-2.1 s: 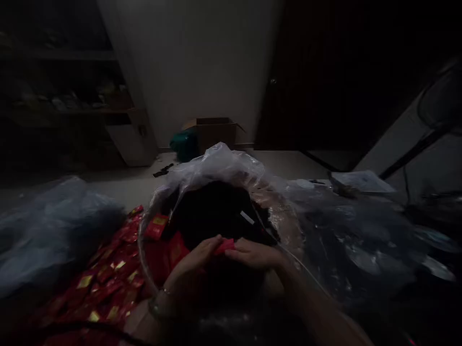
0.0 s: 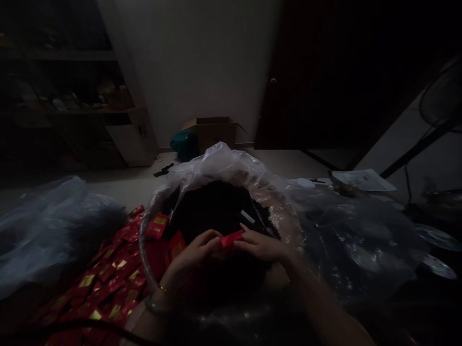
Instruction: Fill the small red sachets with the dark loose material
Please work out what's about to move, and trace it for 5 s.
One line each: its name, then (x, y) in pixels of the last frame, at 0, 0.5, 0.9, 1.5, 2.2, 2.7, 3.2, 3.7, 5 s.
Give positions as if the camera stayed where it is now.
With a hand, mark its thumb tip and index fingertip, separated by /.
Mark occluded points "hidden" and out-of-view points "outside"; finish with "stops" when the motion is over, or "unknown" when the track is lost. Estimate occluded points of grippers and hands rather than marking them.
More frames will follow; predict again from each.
red sachet with gold label: (230, 240) (226, 247) (219, 238) (201, 231) (207, 234) (213, 232) (221, 234) (218, 230) (218, 235)
left hand: (223, 239)/(224, 243) (231, 253)/(233, 251) (225, 231)/(226, 238) (196, 214)/(207, 220) (205, 221)/(211, 222) (220, 236)/(222, 219) (235, 246)/(226, 223) (231, 238)/(215, 213) (222, 244)/(217, 216)
right hand: (230, 244)/(228, 254) (219, 268)/(229, 271) (238, 234)/(237, 233) (228, 272)/(209, 244) (228, 263)/(216, 253) (240, 228)/(242, 221) (240, 212)/(239, 210) (228, 230)/(222, 218) (227, 228)/(227, 221)

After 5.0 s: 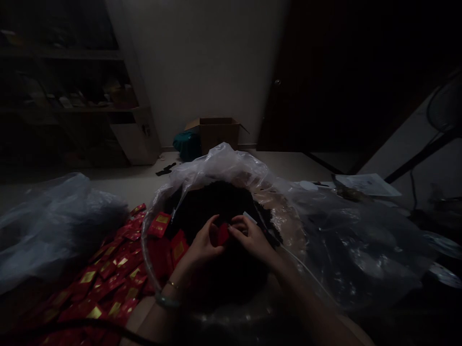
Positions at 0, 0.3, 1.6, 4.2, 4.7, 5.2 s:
red sachet with gold label: (220, 235) (225, 237) (226, 248) (217, 237) (223, 239) (225, 239)
right hand: (229, 229)/(229, 222) (224, 239)/(227, 246) (228, 248)/(227, 250) (232, 237)/(229, 233) (236, 219)/(237, 214) (232, 221)/(235, 217)

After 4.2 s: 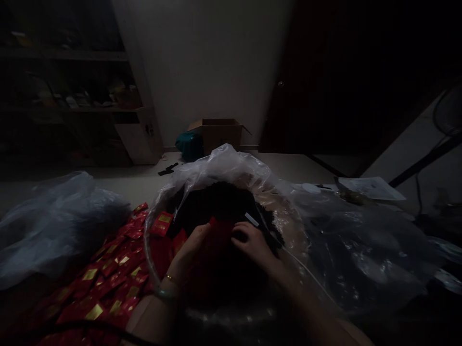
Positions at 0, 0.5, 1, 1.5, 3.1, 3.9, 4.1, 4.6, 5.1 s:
red sachet with gold label: (219, 237) (224, 239) (226, 240) (226, 237) (236, 244) (231, 245) (230, 247) (227, 256) (230, 261)
left hand: (214, 221)/(221, 233) (231, 241)/(232, 239) (236, 254)/(231, 234) (236, 245)/(224, 228) (241, 257)/(244, 254) (237, 236)/(239, 233) (234, 232)/(236, 231) (229, 230)/(230, 233) (231, 232)/(230, 233)
right hand: (233, 238)/(230, 234) (238, 220)/(239, 215) (234, 222)/(237, 218) (234, 229)/(228, 230) unknown

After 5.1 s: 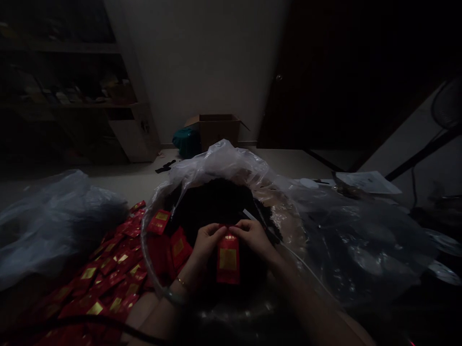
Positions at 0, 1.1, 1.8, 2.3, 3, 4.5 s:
red sachet with gold label: (228, 258) (222, 234) (223, 239) (224, 240) (225, 242) (224, 251)
black corded handheld heat sealer: (252, 217) hidden (238, 229) (236, 228) (236, 231) (238, 227)
left hand: (229, 229)/(229, 230) (234, 237)/(230, 233) (239, 241)/(235, 239) (239, 244)/(236, 239) (239, 246)/(239, 238) (224, 222)/(231, 229)

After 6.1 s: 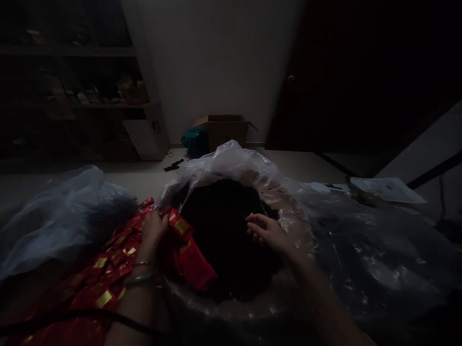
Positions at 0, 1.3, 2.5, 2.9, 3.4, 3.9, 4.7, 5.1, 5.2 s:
red sachet with gold label: (189, 256) (187, 250) (204, 247) (232, 244) (234, 244) (231, 238) (231, 245) (233, 245) (236, 230)
right hand: (246, 224)/(246, 221) (239, 234)/(238, 232) (226, 240)/(224, 221) (235, 228)/(232, 212) (241, 225)/(237, 223) (239, 235)/(235, 238) (231, 249)/(234, 259) (228, 257)/(231, 262) (234, 238)/(230, 244)

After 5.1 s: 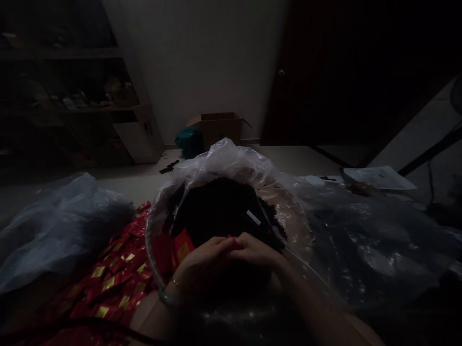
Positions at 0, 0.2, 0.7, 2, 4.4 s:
red sachet with gold label: (231, 245) (233, 230) (234, 240) (228, 249) (211, 231)
left hand: (234, 239)/(235, 253) (227, 235)/(228, 248) (226, 241)/(230, 249) (232, 238)/(240, 246) (214, 214)/(217, 217)
right hand: (227, 257)/(230, 262) (231, 237)/(228, 244) (230, 241)/(219, 246) (232, 226)/(224, 238) (228, 185)/(228, 186)

